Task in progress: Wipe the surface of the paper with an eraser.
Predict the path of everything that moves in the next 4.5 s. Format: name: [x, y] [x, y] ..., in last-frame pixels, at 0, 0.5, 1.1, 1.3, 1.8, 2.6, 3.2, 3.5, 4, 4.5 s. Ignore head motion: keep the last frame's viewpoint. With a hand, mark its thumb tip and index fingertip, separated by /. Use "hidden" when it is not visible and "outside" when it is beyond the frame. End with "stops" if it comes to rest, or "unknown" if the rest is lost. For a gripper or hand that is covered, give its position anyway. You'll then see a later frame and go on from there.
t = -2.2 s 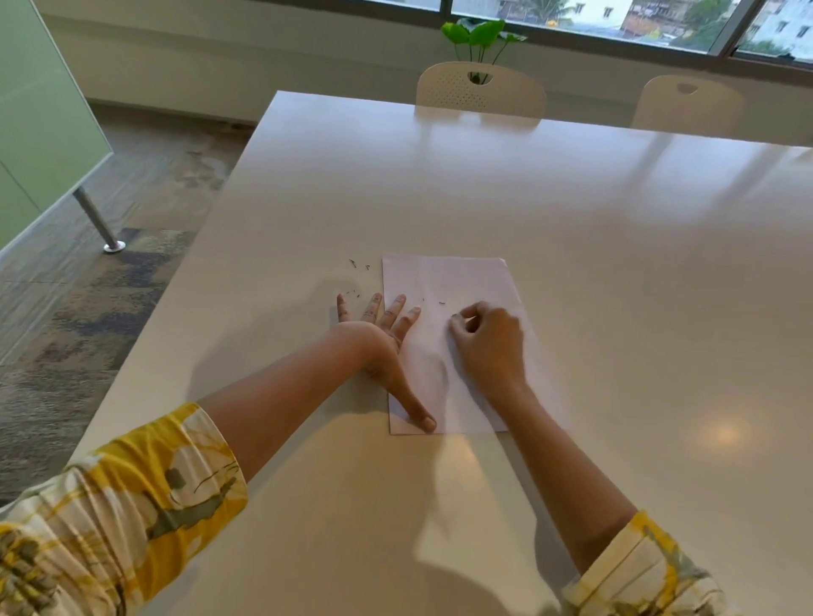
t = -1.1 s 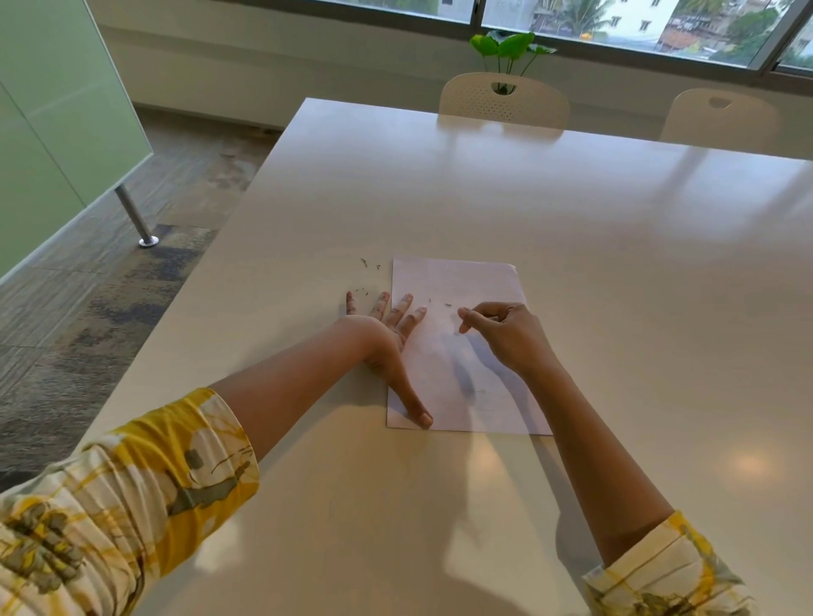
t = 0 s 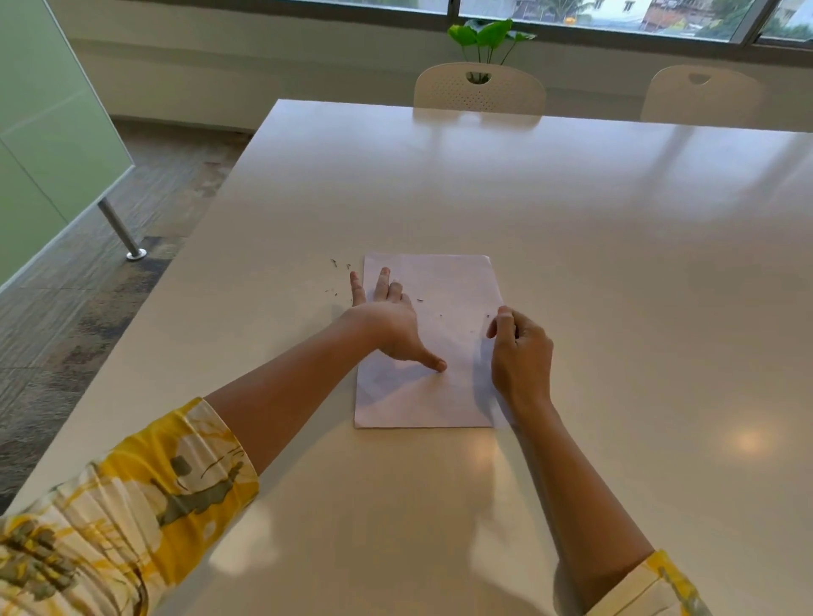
small white eraser: [497, 324] [516, 341] [517, 330] [518, 326] [519, 317] [546, 328] [541, 331] [528, 330] [505, 325] [500, 323]
left hand: [444, 361]/[395, 288] [506, 366]/[510, 317] [482, 341]/[472, 299] [449, 317]/[427, 274] [458, 327]/[450, 282] [521, 371]/[531, 332] [511, 366]/[509, 315] [504, 348]/[498, 306] [431, 316]/[400, 273] [476, 351]/[472, 310]
right hand: [507, 311]/[488, 343] [533, 318]/[513, 330] [518, 312]/[499, 308] [496, 315]/[488, 312] [502, 307]/[499, 317] [545, 312]/[540, 305] [536, 312]/[530, 303] [518, 316]/[514, 307] [498, 323]/[495, 314] [496, 322]/[493, 313]

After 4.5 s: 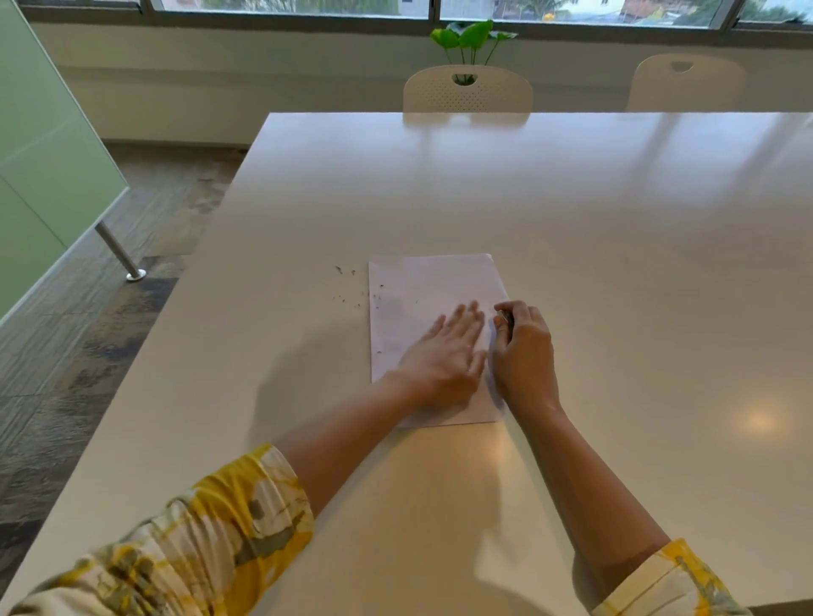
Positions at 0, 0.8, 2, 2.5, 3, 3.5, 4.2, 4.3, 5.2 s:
small white eraser: [507, 318] [506, 319] [504, 318] [505, 318] [505, 318] [503, 320] [500, 323] [500, 325] [482, 374]
left hand: [485, 347]/[478, 307] [435, 306]/[413, 265] [348, 257]/[347, 267] [442, 342]/[416, 294] [380, 295]/[384, 278] [381, 302]/[364, 275] [403, 415]/[411, 310] stops
right hand: [503, 318]/[499, 308] [500, 318]/[497, 310] [502, 318]/[495, 309] [500, 318]/[495, 309] [500, 318]/[494, 310] [500, 318]/[495, 310] [490, 323]/[489, 314] [491, 325]/[489, 313] [455, 375]/[456, 380]

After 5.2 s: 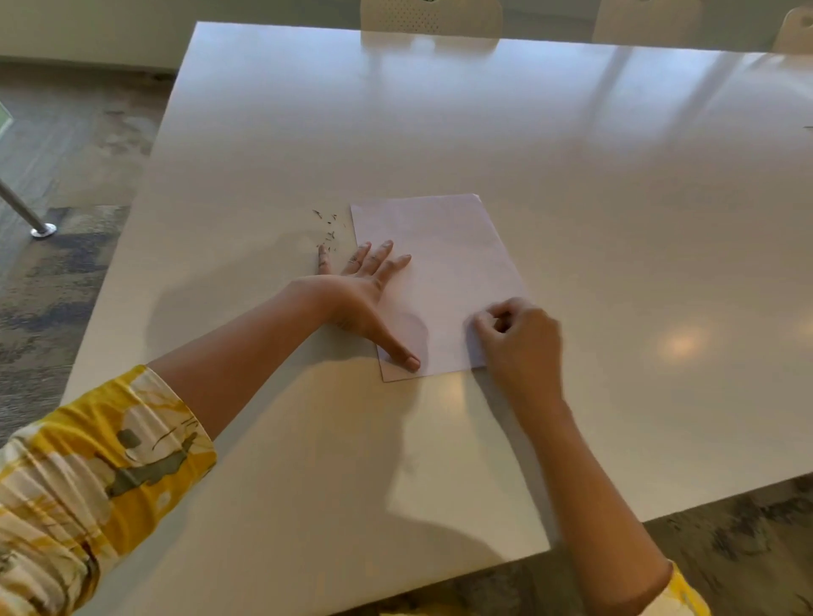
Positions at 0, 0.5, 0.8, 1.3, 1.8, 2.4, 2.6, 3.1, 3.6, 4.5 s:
small white eraser: [489, 318] [426, 335] [490, 317] [459, 330] [514, 317] [426, 329] [502, 311] [403, 327] [418, 318] [489, 302]
left hand: [417, 364]/[403, 253] [418, 367]/[404, 254] [418, 365]/[404, 253] [418, 366]/[404, 253] [418, 365]/[402, 252] [412, 366]/[402, 252] [410, 366]/[401, 251] [411, 366]/[400, 250] [408, 369]/[399, 251] [401, 372]/[400, 251]
right hand: [462, 320]/[462, 326] [427, 336]/[428, 343] [460, 327]/[460, 335] [458, 330]/[459, 335] [492, 317]/[490, 323] [448, 321]/[449, 326] [476, 308]/[474, 317] [402, 326]/[401, 334] [434, 312]/[435, 321] [488, 300]/[490, 308]

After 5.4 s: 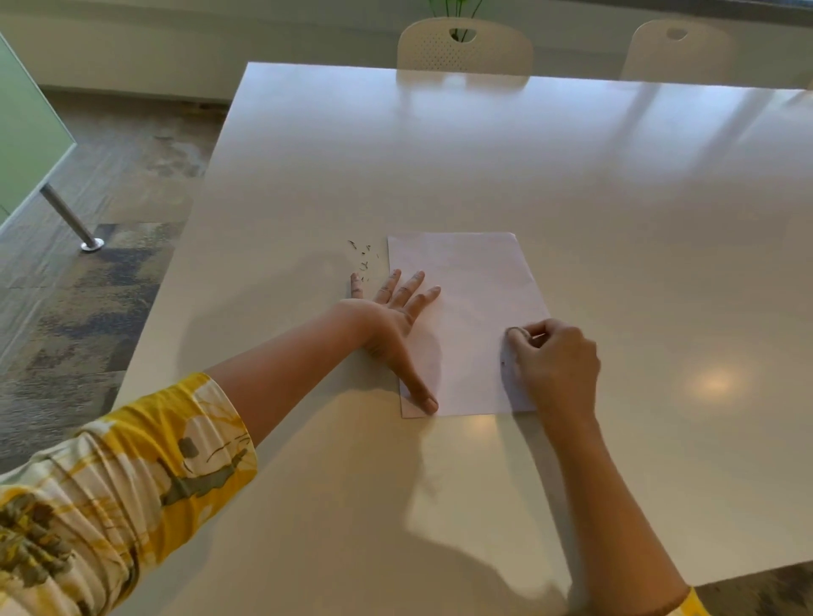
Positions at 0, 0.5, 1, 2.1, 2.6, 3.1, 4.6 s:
small white eraser: [522, 334] [480, 329] [418, 338] [541, 352] [496, 357] [463, 380] [495, 389]
left hand: [432, 407]/[431, 285] [433, 404]/[431, 284] [435, 406]/[433, 286] [436, 409]/[431, 286] [441, 408]/[432, 286] [441, 410]/[432, 288] [445, 418]/[435, 292]
right hand: [511, 332]/[511, 339] [471, 325]/[472, 336] [427, 334]/[430, 340] [543, 349]/[544, 356] [474, 359]/[475, 366] [460, 376]/[459, 385] [512, 387]/[514, 398]

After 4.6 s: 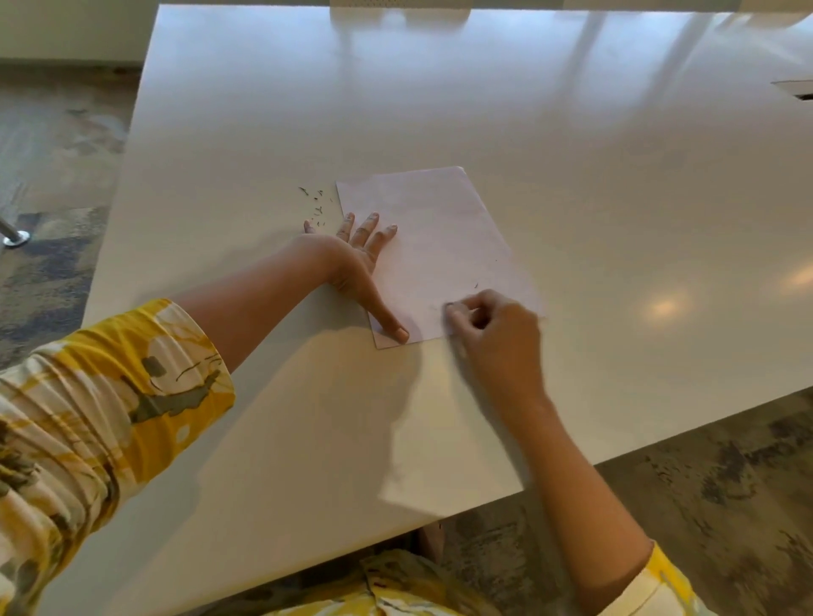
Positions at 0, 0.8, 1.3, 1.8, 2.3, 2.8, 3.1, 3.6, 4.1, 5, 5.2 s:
small white eraser: [457, 307] [449, 305] [502, 297] [488, 306] [462, 317] [501, 313] [476, 320] [462, 312] [427, 317] [446, 309] [523, 292]
right hand: [472, 303]/[475, 314] [464, 299]/[466, 310] [502, 291]/[503, 303] [471, 308]/[471, 318] [459, 316]/[464, 326] [497, 310]/[497, 320] [472, 319]/[475, 328] [454, 308]/[456, 317] [420, 317]/[423, 325] [461, 306]/[463, 313] [515, 290]/[515, 298]

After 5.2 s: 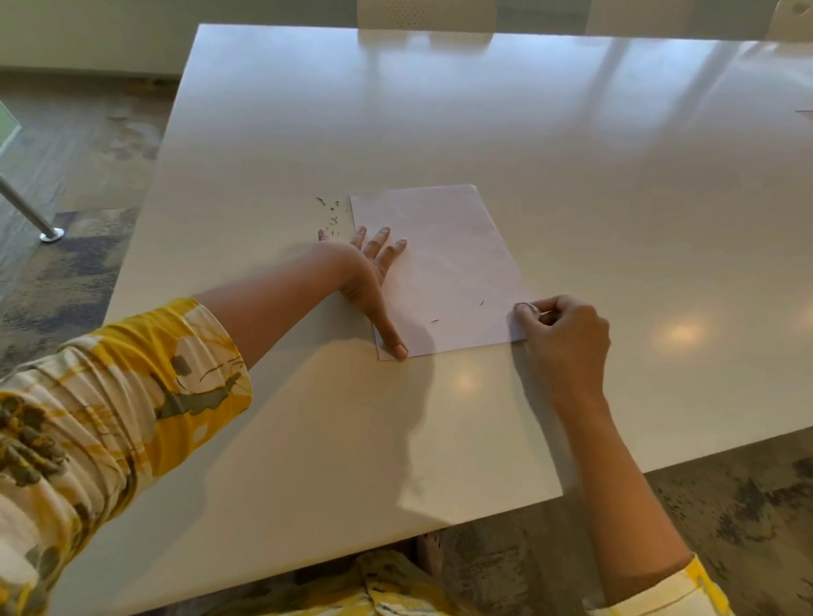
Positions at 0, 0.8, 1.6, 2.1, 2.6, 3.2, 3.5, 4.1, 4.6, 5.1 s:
small white eraser: [530, 309] [532, 325] [455, 335] [428, 318] [403, 311] [450, 256] [454, 259] [465, 234] [493, 238] [517, 241]
right hand: [521, 307]/[521, 314] [525, 322]/[523, 329] [444, 329]/[449, 334] [422, 314]/[429, 321] [399, 310]/[402, 314] [451, 255]/[443, 255] [457, 253]/[434, 263] [441, 232]/[452, 248] [490, 227]/[474, 238] [519, 226]/[503, 228]

